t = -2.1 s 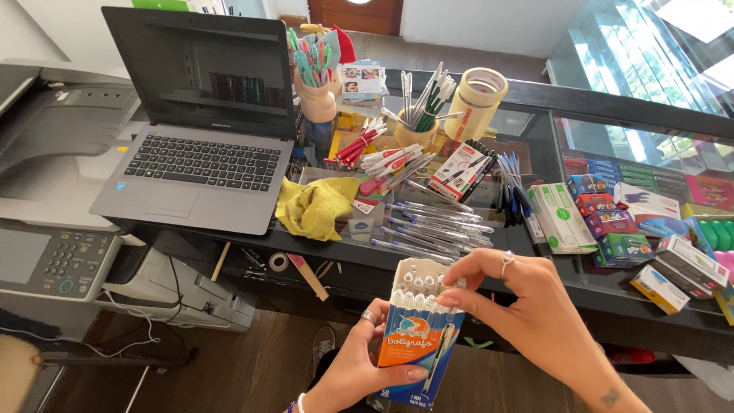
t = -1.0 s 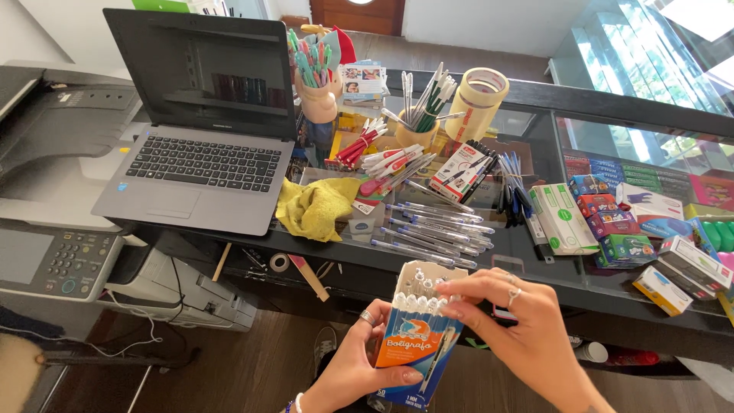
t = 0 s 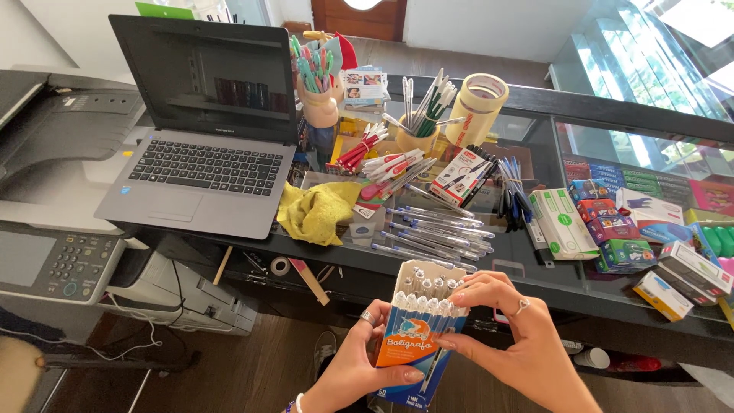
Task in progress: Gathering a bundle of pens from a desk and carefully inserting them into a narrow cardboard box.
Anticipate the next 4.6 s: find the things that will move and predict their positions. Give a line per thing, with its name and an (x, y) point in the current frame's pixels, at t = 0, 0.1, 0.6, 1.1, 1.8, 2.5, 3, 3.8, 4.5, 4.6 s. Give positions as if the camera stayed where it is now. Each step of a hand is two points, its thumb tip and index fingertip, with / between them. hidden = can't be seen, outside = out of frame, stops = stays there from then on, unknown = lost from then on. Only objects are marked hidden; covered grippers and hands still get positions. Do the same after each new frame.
blue and orange cardboard pen box: (420, 337) (418, 338) (430, 350) (412, 342) (411, 345) (409, 349) (408, 347) (408, 342) (427, 358) (427, 361)
bundle of clear pens: (424, 297) (423, 299) (435, 325) (414, 302) (416, 305) (415, 309) (414, 312) (412, 307) (430, 347) (432, 352)
clear ballpoint pen: hidden hidden (438, 300) (468, 290) (459, 306) (452, 309) (451, 313) (446, 322) hidden hidden
left hand: (419, 374)/(408, 320) (419, 372)/(407, 319) (428, 394)/(416, 329) (414, 374)/(405, 317) (412, 378)/(407, 305) (407, 387)/(401, 313) (408, 386)/(399, 321) (409, 376)/(400, 312) (422, 399)/(415, 334) (426, 405)/(418, 338)
right hand: (442, 343)/(454, 306) (445, 353)/(453, 303) (431, 311)/(433, 294) (494, 275)/(473, 272) (463, 311)/(461, 300) (457, 312)/(453, 300) (455, 317)/(450, 309) (437, 346)/(449, 322) (468, 331)/(452, 311) (443, 342)/(434, 312)

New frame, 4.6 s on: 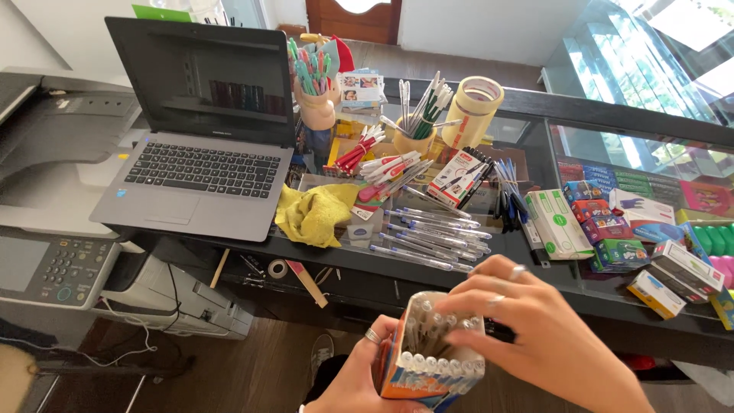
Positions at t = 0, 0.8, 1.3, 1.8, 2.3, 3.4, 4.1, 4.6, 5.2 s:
blue and orange cardboard pen box: (429, 363) (443, 381) (434, 377) (426, 377) (422, 379) (424, 375) (424, 372) (422, 372) (432, 372)
bundle of clear pens: (434, 353) (466, 403) (457, 396) (444, 401) (450, 405) (452, 396) (452, 396) (450, 399) (446, 381)
left hand: (429, 406)/(419, 340) outside/(424, 361) outside/(427, 362) outside/(422, 358) outside/(419, 363) outside/(420, 359) outside/(421, 355) outside/(419, 353) outside/(415, 361)
right hand: (445, 343)/(435, 313) (469, 348)/(465, 342) (441, 371)/(442, 361) (425, 379)/(417, 378) (431, 378)/(411, 391) (436, 373)/(433, 365) (431, 375)/(438, 374) (435, 373)/(411, 371) (451, 357)/(440, 322)

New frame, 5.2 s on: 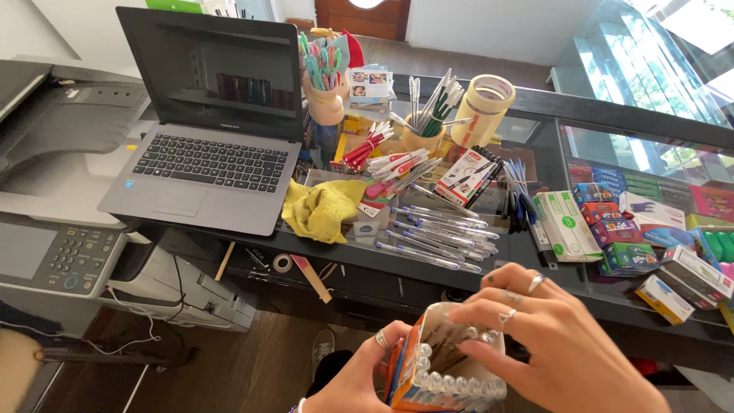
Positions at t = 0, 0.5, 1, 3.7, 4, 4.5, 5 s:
blue and orange cardboard pen box: (440, 367) (438, 366) (436, 367) (412, 351) (415, 357) (421, 361) (423, 360)
bundle of clear pens: (454, 376) (449, 368) (449, 366) (418, 325) (420, 333) (428, 346) (428, 352)
clear ballpoint pen: hidden hidden hidden (481, 345) (484, 347) (485, 355) (471, 374)
left hand: outside/(423, 356) outside/(429, 355) (418, 412)/(424, 348) (394, 392)/(420, 319) (394, 397)/(420, 317) (399, 401)/(422, 316) (391, 403)/(421, 325)
right hand: (461, 353)/(451, 317) (460, 339)/(437, 327) (461, 334)/(455, 336) (504, 351)/(506, 326) (506, 355)/(506, 329) (499, 360)/(496, 334) (486, 379)/(484, 356)

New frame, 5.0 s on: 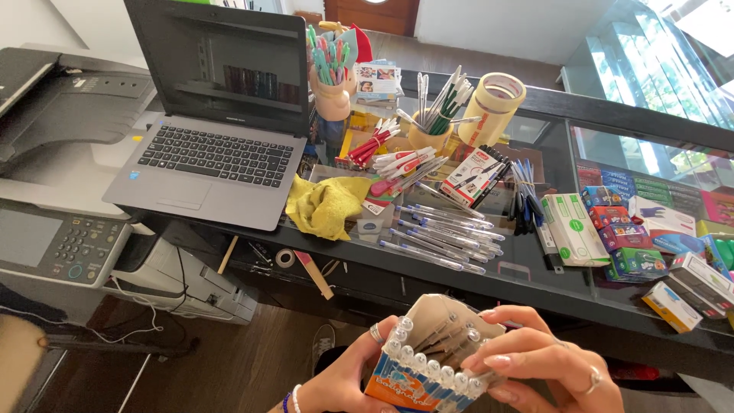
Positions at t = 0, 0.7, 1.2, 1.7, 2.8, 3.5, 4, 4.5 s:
blue and orange cardboard pen box: (429, 365) (419, 360) hidden hidden (406, 356) stops
bundle of clear pens: (434, 357) (427, 347) hidden hidden (406, 331) (411, 339) stops
clear ballpoint pen: hidden hidden hidden (464, 335) (460, 345) (485, 367) (477, 372) (457, 376)
left hand: (396, 409)/(427, 329) (391, 404)/(456, 311) unknown
right hand: (494, 388)/(493, 365) (512, 393)/(490, 344) (452, 361)/(445, 367) (510, 333)/(475, 345) (478, 348)/(469, 341) (515, 374)/(500, 375) (483, 386)/(492, 370) (459, 399)/(467, 368)

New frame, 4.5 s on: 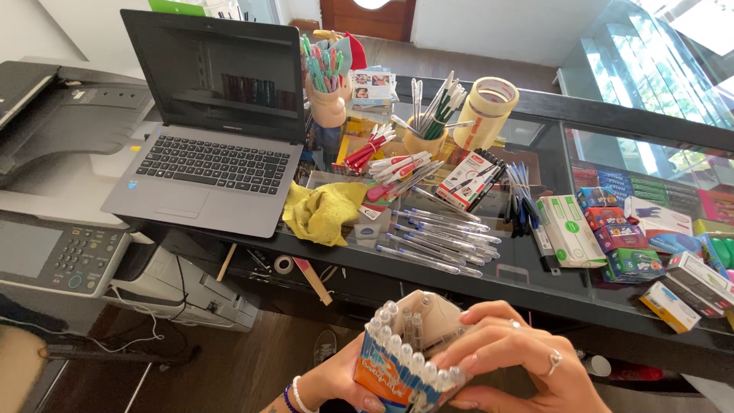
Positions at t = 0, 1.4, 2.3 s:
blue and orange cardboard pen box: (408, 364) (427, 366) (410, 365)
bundle of clear pens: (411, 346) (433, 409) outside
left hand: (381, 400)/(414, 321) (421, 383)/(410, 316) (411, 374)/(403, 312)
right hand: (457, 400)/(465, 369) (450, 375)/(439, 353) (421, 368)/(423, 363)

